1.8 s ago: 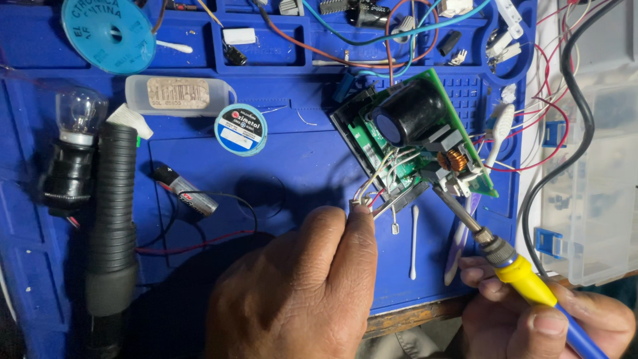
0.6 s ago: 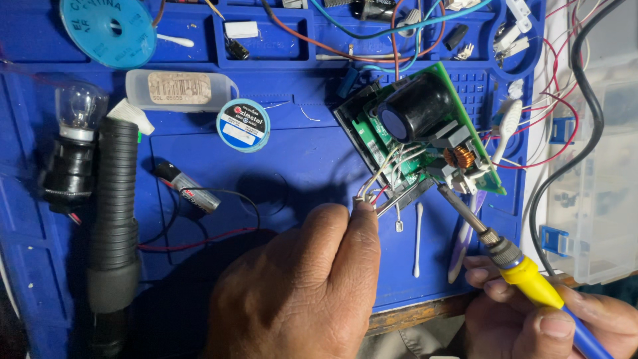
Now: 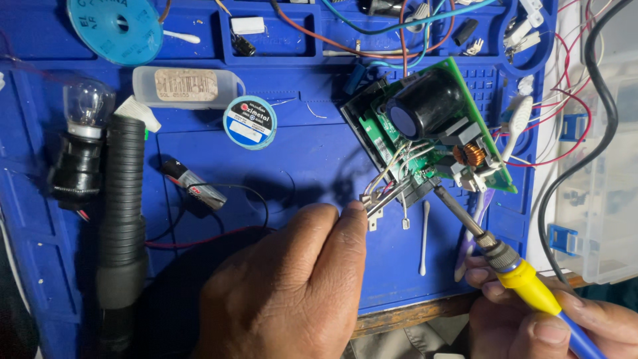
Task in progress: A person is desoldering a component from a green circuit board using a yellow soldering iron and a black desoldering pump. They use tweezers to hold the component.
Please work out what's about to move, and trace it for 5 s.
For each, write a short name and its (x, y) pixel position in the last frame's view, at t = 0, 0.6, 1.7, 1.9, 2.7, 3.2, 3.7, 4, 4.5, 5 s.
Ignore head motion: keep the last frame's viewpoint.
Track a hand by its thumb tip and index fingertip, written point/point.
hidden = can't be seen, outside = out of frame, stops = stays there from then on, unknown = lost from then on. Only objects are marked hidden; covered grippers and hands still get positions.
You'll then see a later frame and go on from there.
yellow and blue soldering iron: (520, 278) (514, 276) (534, 276) (532, 270) (524, 262) (526, 267) (524, 265) (523, 264) (537, 278) (529, 301)
metal tweezers: (381, 203) (379, 207) (386, 212) (394, 204) (397, 198) (398, 200) (397, 198) (397, 199) (393, 206) outside
left hand: (342, 221)/(358, 207) (345, 223)/(359, 211) (348, 233)/(365, 212) (357, 226)/(372, 207) (361, 221)/(370, 206) (359, 214)/(371, 207) (357, 219)/(371, 205) (359, 220)/(373, 206) (364, 230)/(373, 211) (306, 275)/(305, 332)
right hand: (565, 321)/(574, 302) (555, 320)/(573, 302) (579, 333)/(583, 297) (575, 309)/(593, 288) (571, 311)/(579, 291) (572, 320)/(580, 295) (576, 306)/(565, 289) (573, 309)/(576, 292) (588, 330)/(591, 304) (592, 339)/(579, 311)

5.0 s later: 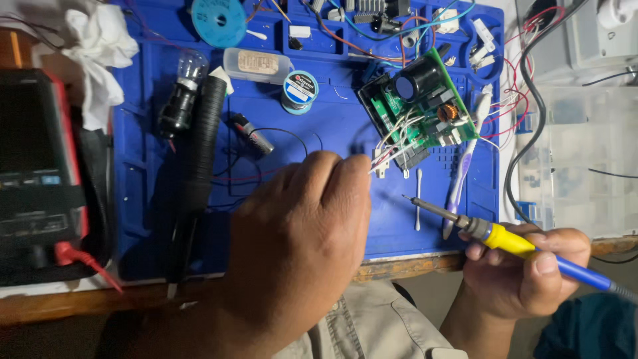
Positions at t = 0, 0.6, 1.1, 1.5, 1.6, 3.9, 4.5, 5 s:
yellow and blue soldering iron: (501, 238) outside outside outside outside hidden hidden hidden
metal tweezers: (381, 163) (168, 177) (201, 56) (161, 36) (157, 37) (163, 55) stops
green circuit board: (417, 110) (417, 110) (417, 110) (417, 110) (417, 110) hidden hidden (409, 141)
white and purple toothbrush: (469, 160) (469, 160) (469, 160) (469, 160) (469, 160) (469, 160) (465, 153) (462, 148)
white cotton swab: (419, 199) (419, 199) (419, 199) (419, 199) (419, 199) (419, 199) (449, 180) (452, 177)
left hand: (349, 166)/(348, 200) (154, 165)/(117, 172) (195, 78)/(168, 77) (161, 80)/(135, 84) (165, 90)/(119, 89) unknown
right hand: (546, 255)/(538, 242) outside unknown

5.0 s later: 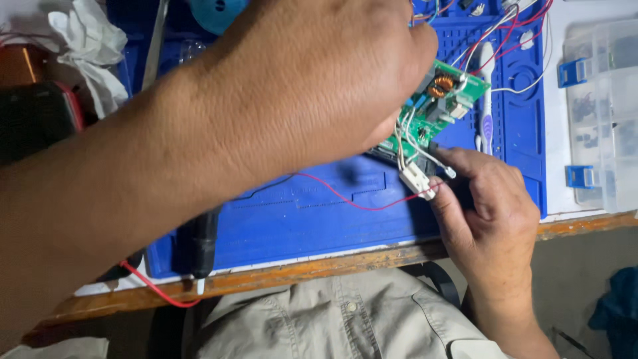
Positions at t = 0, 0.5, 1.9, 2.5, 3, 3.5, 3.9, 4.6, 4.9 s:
green circuit board: (429, 110) (455, 153) (444, 126) (416, 93) (412, 101) (411, 124) (390, 115) stops
red multimeter probe: outside outside outside outside outside outside outside outside (10, 68)
left hand: (372, 62)/(373, 70) (366, 85)/(376, 105) (376, 47)/(387, 57) (388, 52)/(398, 53) (395, 67)/(412, 70) (402, 82)/(414, 90) (282, 68)/outside outside outside
right hand: (434, 179)/(442, 160) (437, 177)/(441, 167) (443, 171)/(449, 157) (455, 175)/(461, 166) (450, 179)/(454, 161) (446, 181)/(451, 162) (454, 183)/(458, 170) (434, 107)/(421, 99) (419, 176)/(405, 166)

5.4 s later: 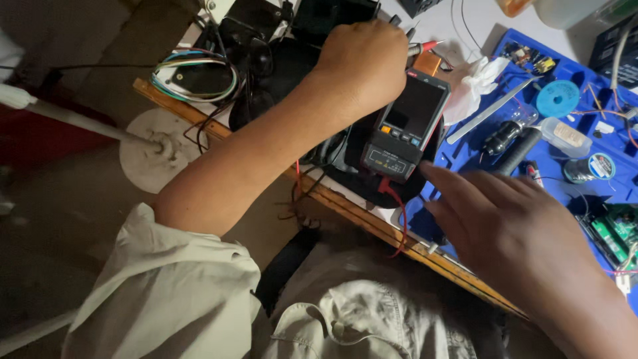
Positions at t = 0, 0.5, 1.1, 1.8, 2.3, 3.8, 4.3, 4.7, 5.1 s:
red multimeter probe: (417, 49) (336, 47) (337, 104) (341, 104) (339, 107) (332, 113) (332, 114) stops
black multimeter probe: (409, 36) (313, 82) (305, 130) (313, 130) (313, 135) (305, 141) (304, 142) stops
left hand: (387, 63)/(381, 69) (337, 83)/(350, 87) (343, 122)/(345, 126) (346, 123)/(347, 126) (344, 125)/(344, 124) (339, 129)/(340, 128) stops
right hand: (432, 211)/(430, 170) (381, 181)/(391, 131) (378, 179)/(388, 128) (377, 184)/(387, 131) (379, 192)/(388, 134) (378, 193)/(387, 131) (378, 191)/(387, 130) (377, 192)/(396, 133) (377, 190)/(401, 136)

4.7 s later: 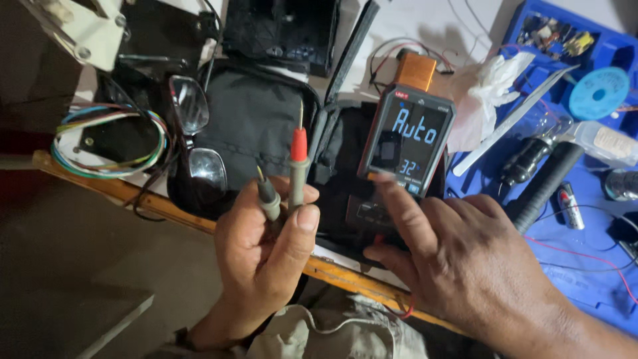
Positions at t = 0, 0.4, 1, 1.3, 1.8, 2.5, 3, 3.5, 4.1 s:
red multimeter probe: (297, 182) (296, 188) (293, 181) (293, 189) (292, 186) (293, 184) (295, 184) (311, 313) outside
black multimeter probe: (270, 206) (271, 211) (267, 204) (267, 212) (265, 209) (267, 207) (269, 207) (274, 341) outside
left hand: (308, 214)/(309, 199) (308, 214)/(309, 198) (305, 214)/(307, 197) (305, 215)/(306, 197) (305, 216)/(307, 200) (305, 216)/(308, 200) (307, 217)/(308, 198) (318, 354)/(329, 303) outside
right hand: (373, 254)/(388, 182) (373, 252)/(395, 183) (370, 248)/(390, 178) (368, 252)/(391, 176) (369, 256)/(395, 175) (369, 253)/(393, 180) (368, 255)/(397, 177) (397, 353)/(444, 330) outside

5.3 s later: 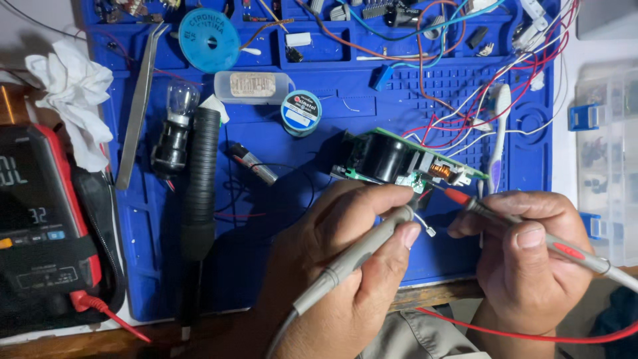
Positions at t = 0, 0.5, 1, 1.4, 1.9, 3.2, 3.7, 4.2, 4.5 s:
red multimeter probe: (528, 231) (526, 233) (526, 233) (526, 232) (525, 232) (505, 214) (498, 204) (491, 195) (522, 239)
black multimeter probe: (354, 257) (361, 242) (363, 232) (362, 228) (361, 227) (365, 230) (400, 194) (398, 209) (365, 231)
left hand: (408, 231)/(407, 198) (401, 221)/(396, 201) (409, 218)/(397, 195) (406, 213)/(392, 191) (403, 212)/(398, 194) (401, 222)/(405, 205) (398, 206)/(420, 194) (400, 223)/(424, 203) (398, 221)/(396, 199)
right hand: (527, 227)/(507, 206) (513, 225)/(502, 207) (509, 224)/(499, 205) (506, 219)/(498, 205) (503, 219)/(497, 205) (505, 213)/(488, 200) unknown

